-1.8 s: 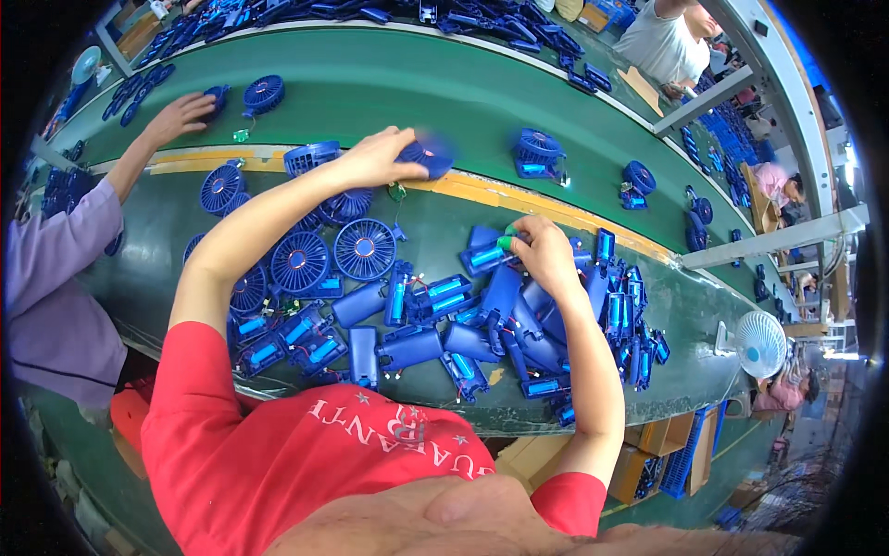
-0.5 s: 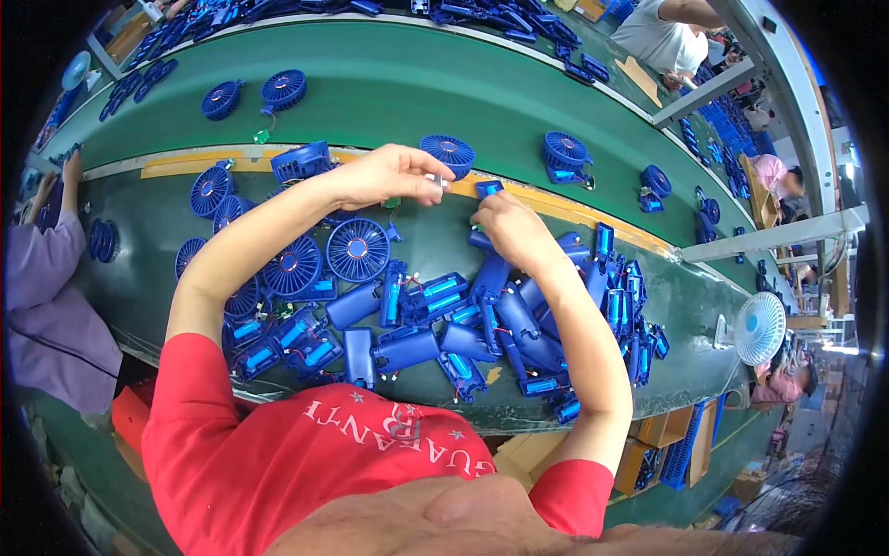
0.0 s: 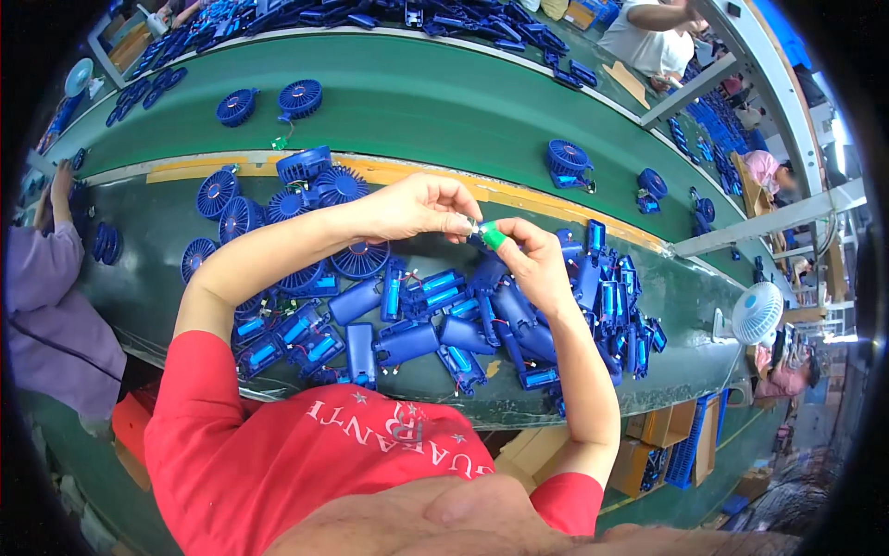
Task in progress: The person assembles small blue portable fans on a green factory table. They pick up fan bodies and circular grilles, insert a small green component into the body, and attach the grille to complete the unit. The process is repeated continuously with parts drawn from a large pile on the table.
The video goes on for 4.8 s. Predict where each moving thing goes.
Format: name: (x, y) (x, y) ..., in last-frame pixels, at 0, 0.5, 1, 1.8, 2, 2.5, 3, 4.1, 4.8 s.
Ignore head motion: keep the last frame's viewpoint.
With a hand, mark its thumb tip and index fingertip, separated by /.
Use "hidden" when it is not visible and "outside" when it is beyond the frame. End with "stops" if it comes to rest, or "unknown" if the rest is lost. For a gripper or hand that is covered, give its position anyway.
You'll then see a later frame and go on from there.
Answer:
round blue fan head: (445, 195) (450, 266) (444, 258) (426, 221) (468, 178) (626, 191) stops
blue battery handle: (486, 267) (490, 275) (486, 264) (483, 215) (518, 162) (618, 209) stops
round blue fan head: (299, 97) (299, 97) (299, 97) (299, 97) (299, 97) (374, 104) (467, 166) (442, 248) (448, 224)
blue battery handle: hidden hidden hidden hidden hidden (516, 268) (516, 262) (497, 268) (501, 224)
left hand: (466, 226)/(475, 220) (470, 236)/(480, 231) (471, 236)/(481, 233) (466, 190)/(468, 180) (360, 146)/(372, 139) (366, 140)/(373, 134) (432, 164)/(428, 159) (474, 229)/(483, 222) (488, 191)/(489, 185)
right hand: (492, 242)/(489, 234) (493, 253)/(488, 248) (497, 250)/(489, 249) (503, 195)/(498, 198) (540, 139)/(533, 140) (530, 281)/(517, 262) (529, 243)/(520, 230) (493, 239)/(485, 243) (516, 195)/(508, 197)

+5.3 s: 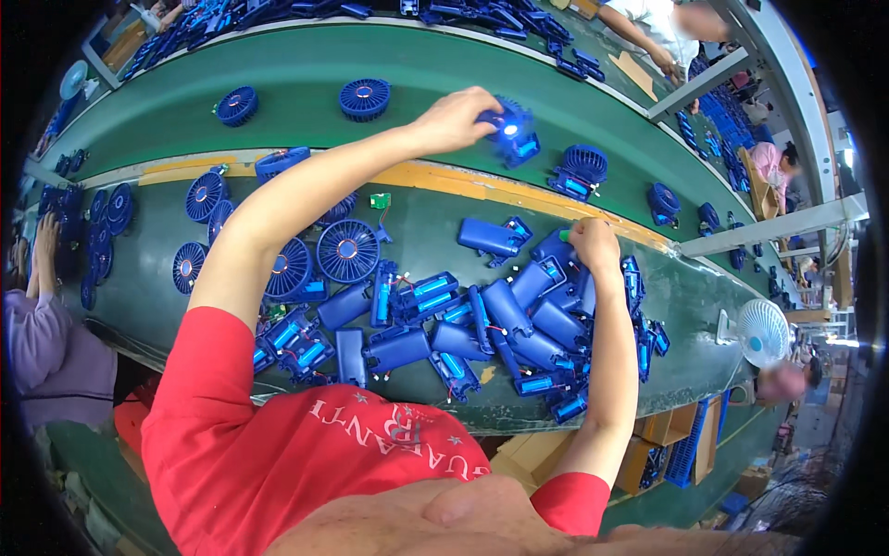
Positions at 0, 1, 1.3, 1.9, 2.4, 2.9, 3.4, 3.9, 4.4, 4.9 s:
round blue fan head: (503, 118) (554, 129) stops
blue battery handle: (521, 149) (574, 167) stops
round blue fan head: (364, 97) (411, 154) (475, 226) (456, 270) (447, 267) (485, 123) stops
blue battery handle: (553, 247) (535, 241) (511, 254) (489, 272) (487, 272) (479, 178) (469, 98) stops
round blue fan head: (238, 106) (238, 106) (238, 106) (238, 106) (238, 106) (238, 106) (323, 134) (394, 157) (447, 279) (453, 273)
blue battery handle: hidden hidden hidden hidden hidden hidden (584, 291) (571, 277) (514, 255) (486, 261)
left hand: (488, 127)/(493, 107) (454, 148)/(454, 142) (483, 186)/(490, 173) (492, 233)/(501, 226) (490, 231)/(493, 221) (407, 104)/(395, 73) (366, 126)/(352, 113) (436, 125)/(440, 120) (500, 201)/(506, 187) (496, 221)/(512, 215)
right hand: (567, 234)/(575, 236) (541, 213)/(532, 201) (520, 227)/(519, 210) (512, 246)/(515, 229) (508, 238)/(510, 223) (572, 227)/(574, 223) (579, 266)/(578, 266) (588, 242)/(582, 247) (544, 231)/(529, 218) (519, 241)/(509, 229)

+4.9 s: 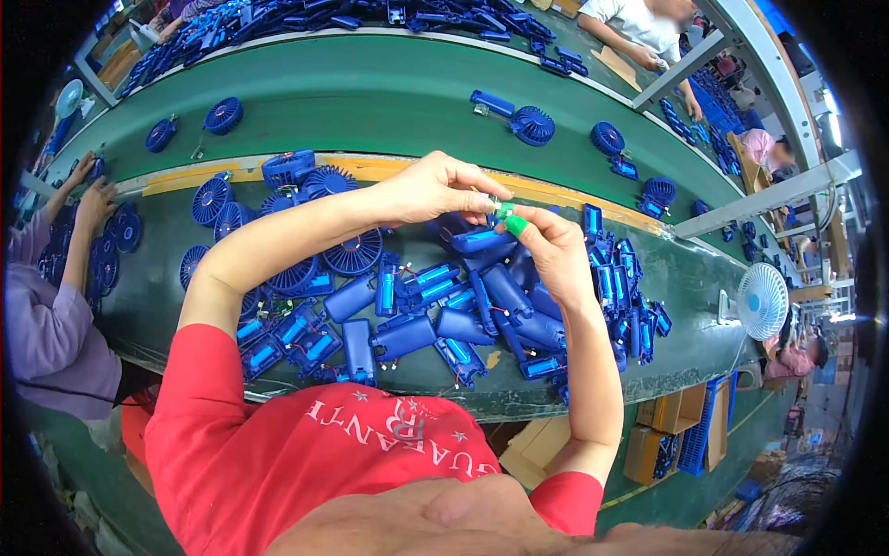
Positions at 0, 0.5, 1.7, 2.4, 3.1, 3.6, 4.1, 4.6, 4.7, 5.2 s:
round blue fan head: (451, 229) (445, 235) (454, 224) (492, 129) stops
blue battery handle: (483, 242) (480, 260) (498, 226) (518, 150) stops
left hand: (490, 205)/(505, 200) (493, 221)/(504, 217) (496, 204)/(500, 197) (498, 246)/(495, 238) (500, 223)/(553, 167) (391, 190)/(404, 158) (550, 205)/(565, 196) (574, 203)/(588, 200) (575, 186)/(587, 216) (589, 210)/(584, 262)
right hand: (513, 222)/(504, 213) (507, 234)/(498, 234) (539, 198)/(519, 197) (508, 293)/(505, 240) (621, 254)/(624, 239) (633, 245)/(638, 230) (596, 252)/(580, 206) (605, 299)/(578, 222) (593, 302)/(569, 223) (581, 340)/(578, 276)

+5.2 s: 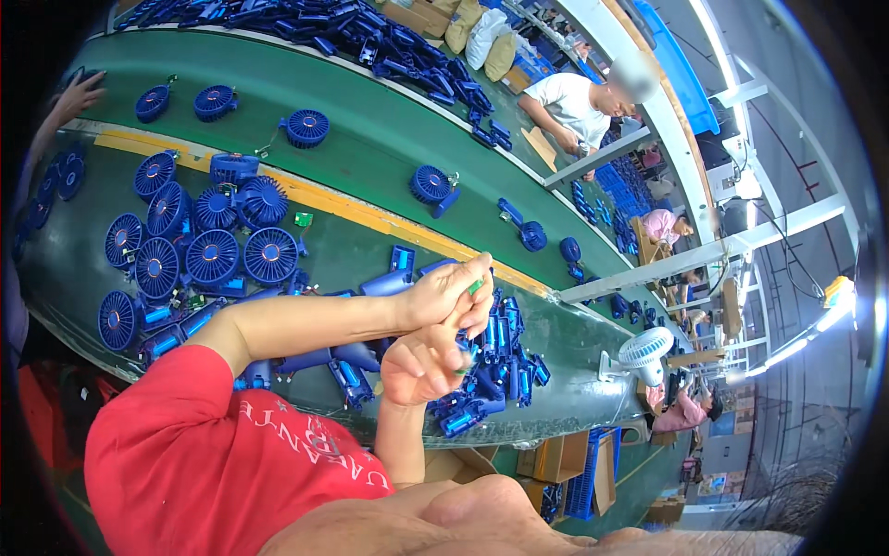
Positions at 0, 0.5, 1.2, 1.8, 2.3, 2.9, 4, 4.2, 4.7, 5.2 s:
round blue fan head: (306, 128) (306, 128) (306, 128) (306, 128) (398, 163) (414, 289) (414, 274) (406, 259) (433, 171) (463, 193)
blue battery handle: hidden hidden hidden (513, 317) (525, 299) (424, 282) (410, 300) (411, 284) (443, 173) hidden
round blue fan head: (214, 103) (214, 103) (214, 103) (214, 103) (214, 103) (214, 103) (214, 103) (214, 103) (214, 103) (310, 135)
left hand: (487, 259)/(476, 301) (498, 310)/(476, 321) (460, 328)/(463, 317) (293, 162)/(311, 163) (366, 158)/(368, 157) (415, 249)/(420, 238) (408, 267)/(411, 261) (409, 253)/(410, 246) (414, 184)/(426, 171) (324, 156)/(338, 146)
right hand: (469, 362)/(470, 308) (411, 353)/(463, 293) (522, 348)/(517, 331) (519, 311)/(523, 303) (545, 300)/(538, 295) (445, 275)/(451, 265) (424, 279)/(417, 276) (424, 264)/(418, 260) (425, 299)/(430, 283) (442, 301)/(442, 299)

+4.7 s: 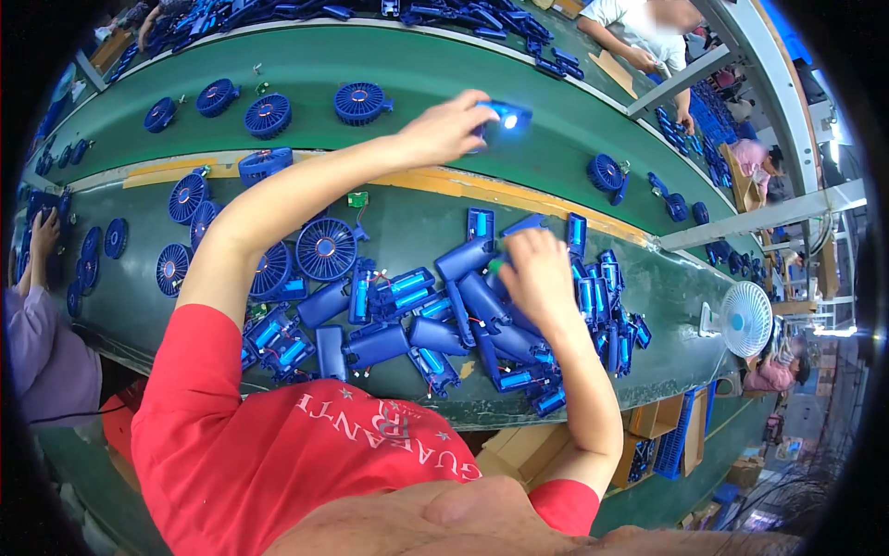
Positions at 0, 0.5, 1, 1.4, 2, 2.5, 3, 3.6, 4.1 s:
round blue fan head: (483, 128) (532, 151) stops
round blue fan head: (358, 103) (337, 109) (414, 167) (426, 300) (420, 249) (370, 265) (373, 302) hidden hidden
blue battery handle: hidden (518, 270) (499, 258) (497, 285) (451, 312) hidden hidden hidden hidden
blue battery handle: hidden hidden hidden (416, 296) (416, 296) (389, 323) (434, 309) (444, 319) (444, 319)
left hand: (477, 135)/(488, 117) (369, 122)/(383, 108) (446, 176)/(448, 156) (482, 222)/(491, 203) (465, 181)/(469, 172) (442, 193)/(451, 182) (444, 265)/(457, 253) (452, 286)/(463, 277) (449, 286)/(460, 274)
right hand: (511, 268)/(515, 249) (531, 266)/(531, 263) (513, 225)/(508, 221) (504, 253)/(495, 237) (470, 337)/(469, 323) (399, 324)/(390, 314) (455, 294)/(460, 284) (471, 305)/(479, 289) (474, 309)/(480, 289)

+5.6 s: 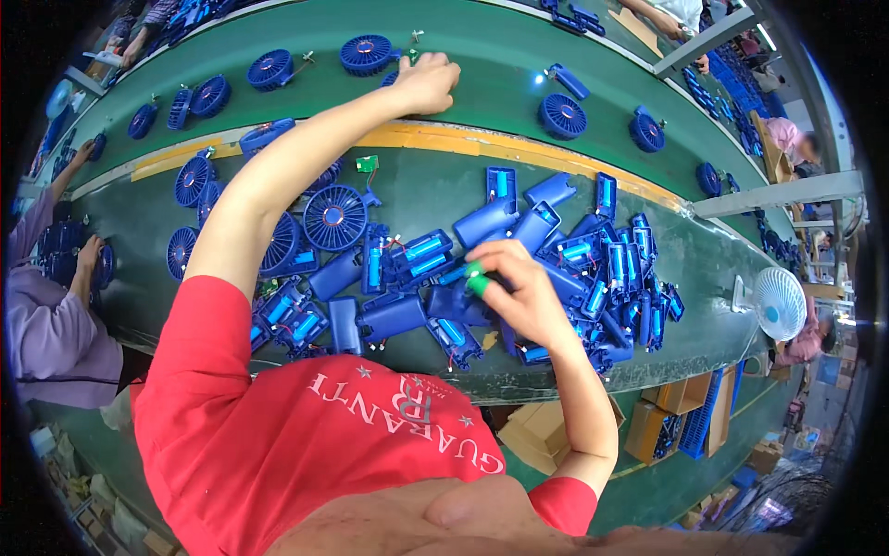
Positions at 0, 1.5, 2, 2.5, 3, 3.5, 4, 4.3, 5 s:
round blue fan head: (397, 83) (461, 249) hidden hidden hidden hidden hidden (548, 185) (639, 150)
blue battery handle: (458, 274) (527, 271) (545, 284) (545, 290) (544, 300) (534, 313) (525, 315) (625, 170) (598, 134)
round blue fan head: (367, 54) (367, 54) (367, 54) (367, 54) (367, 54) (367, 54) (367, 54) (367, 54) (476, 68)
left hand: (445, 100)/(443, 85) (506, 213)/(520, 205) (500, 248)/(520, 237) (495, 260)/(519, 251) (494, 275)/(517, 257) (489, 287)/(510, 269) (499, 283)/(510, 261) (527, 111)/(537, 94) (506, 97)/(517, 87)
right hand: (478, 284)/(476, 271) (529, 242)/(509, 238) (542, 251)/(515, 270) (539, 254)/(513, 282) (537, 270)/(503, 298) (517, 285)/(493, 301) (522, 284)/(501, 295) (633, 143)/(609, 146) (618, 291)/(613, 270)

